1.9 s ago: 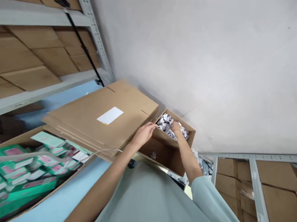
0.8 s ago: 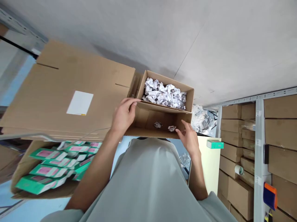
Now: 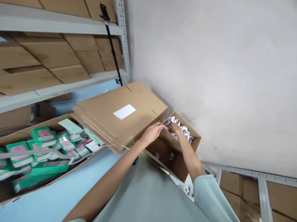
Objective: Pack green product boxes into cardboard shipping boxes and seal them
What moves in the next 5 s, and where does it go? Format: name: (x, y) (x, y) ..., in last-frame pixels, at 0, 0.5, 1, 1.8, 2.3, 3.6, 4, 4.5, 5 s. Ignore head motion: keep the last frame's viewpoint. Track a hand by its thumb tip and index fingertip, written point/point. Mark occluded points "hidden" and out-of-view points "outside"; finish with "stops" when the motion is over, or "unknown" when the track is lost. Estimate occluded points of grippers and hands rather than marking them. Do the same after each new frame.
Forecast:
cardboard shipping box: (166, 154) (165, 154) (166, 152) (165, 155) (162, 158) outside outside outside outside
small crumpled paper ball: (172, 156) (172, 156) (173, 157) (175, 158) (173, 165) outside outside stops
long crumpled paper wad: hidden (178, 126) (180, 163) (156, 156) (154, 160) outside outside stops
left hand: (162, 128)/(167, 128) (162, 129)/(167, 129) (162, 131)/(166, 131) (159, 135)/(161, 124) (148, 141)/(151, 133) outside outside outside outside
right hand: (170, 130)/(169, 126) (176, 128)/(175, 126) (178, 161)/(184, 152) (188, 175)/(192, 177) (183, 194)/(179, 197) outside outside outside outside

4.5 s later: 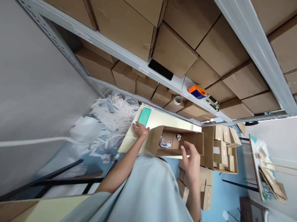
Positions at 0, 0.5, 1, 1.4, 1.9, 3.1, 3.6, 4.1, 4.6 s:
cardboard shipping box: (175, 142) (175, 142) (175, 142) (175, 142) (175, 142) (180, 145) outside hidden hidden
green product box: (144, 117) (142, 116) (176, 138) (182, 147) (184, 145) (172, 140) (92, 221) outside outside
small crumpled paper ball: (179, 137) (179, 137) (179, 137) (179, 137) (179, 137) (181, 140) (125, 188) outside outside
long crumpled paper wad: (165, 143) (165, 143) hidden hidden hidden (168, 147) outside outside outside
left hand: (151, 127)/(137, 121) (146, 123)/(142, 121) (174, 152)/(172, 134) (178, 152)/(184, 140) (183, 149)/(187, 137) (155, 151)/(155, 152) outside unknown
right hand: (183, 146)/(183, 143) (191, 147)/(188, 144) (208, 149)/(219, 134) (200, 151)/(200, 139) (202, 149)/(203, 137) (202, 147)/(202, 150) (139, 215)/(150, 205) outside unknown

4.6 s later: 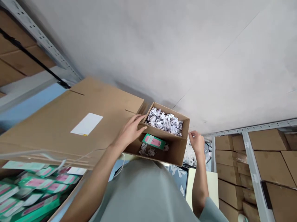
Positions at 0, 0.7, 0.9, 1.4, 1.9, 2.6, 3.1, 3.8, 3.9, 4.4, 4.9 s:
crumpled paper ball: hidden (180, 124) (186, 122) (187, 148) (156, 152) stops
large crumpled paper wad: hidden hidden hidden hidden hidden (168, 117) (183, 121) (170, 138) (164, 144) hidden hidden
left hand: (145, 126)/(145, 119) (148, 125)/(149, 123) stops
right hand: (189, 133)/(188, 136) (179, 125)/(180, 124) (186, 124)/(186, 121) (183, 148)/(183, 139) (180, 134)/(180, 128) (167, 123)/(166, 116) (182, 125)/(182, 119) (174, 139)/(175, 135) (177, 135)/(177, 132) (161, 156)/(159, 148) (148, 154)/(151, 148)

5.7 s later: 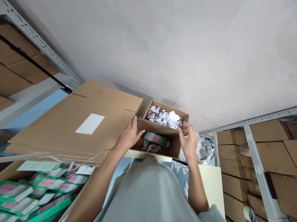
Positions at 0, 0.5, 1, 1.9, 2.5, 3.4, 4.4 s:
cardboard shipping box: (157, 139) (156, 140) (174, 152) outside outside outside outside
green product box: (155, 139) (156, 139) (163, 154) outside outside outside hidden
small crumpled paper ball: (167, 144) (167, 144) (173, 163) outside outside hidden hidden
long crumpled paper wad: (149, 147) (149, 147) (153, 162) (197, 220) (217, 221) hidden hidden
crumpled paper ball: (157, 149) (157, 150) (160, 167) outside outside hidden hidden
left hand: (143, 129)/(136, 117) (128, 141)/(126, 146) (143, 147)/(136, 155) (218, 205)/(206, 204) (245, 219)/(234, 208) (238, 219)/(253, 211) (235, 209)/(232, 204)
right hand: (180, 129)/(181, 125) (179, 152)/(180, 155) (191, 178)/(189, 181) outside outside outside outside

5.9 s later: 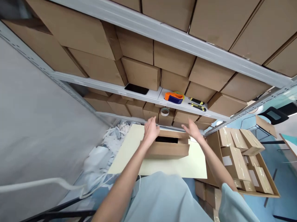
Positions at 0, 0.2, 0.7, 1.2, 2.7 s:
orange and blue tape dispenser: (174, 97) (174, 97) (174, 97) (176, 123) (182, 150)
left hand: (158, 127)/(157, 117) (168, 112)/(168, 104) (171, 119)/(171, 113) (171, 134)/(172, 132) (161, 160)/(168, 156)
right hand: (182, 126)/(185, 118) (178, 105)/(180, 98) (176, 103)/(176, 97) (174, 132)/(174, 128) (185, 153)/(184, 161)

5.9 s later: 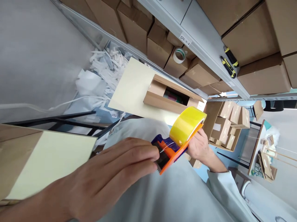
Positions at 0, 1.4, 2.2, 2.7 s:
orange and blue tape dispenser: (180, 139) (195, 87) (181, 97) (180, 98)
left hand: (130, 169)/(157, 171) (139, 82)/(140, 76) (137, 83)/(135, 74) (149, 91)/(143, 83)
right hand: (187, 138)/(185, 148) (194, 91)/(201, 98) (180, 100)/(187, 105) (178, 102)/(186, 107)

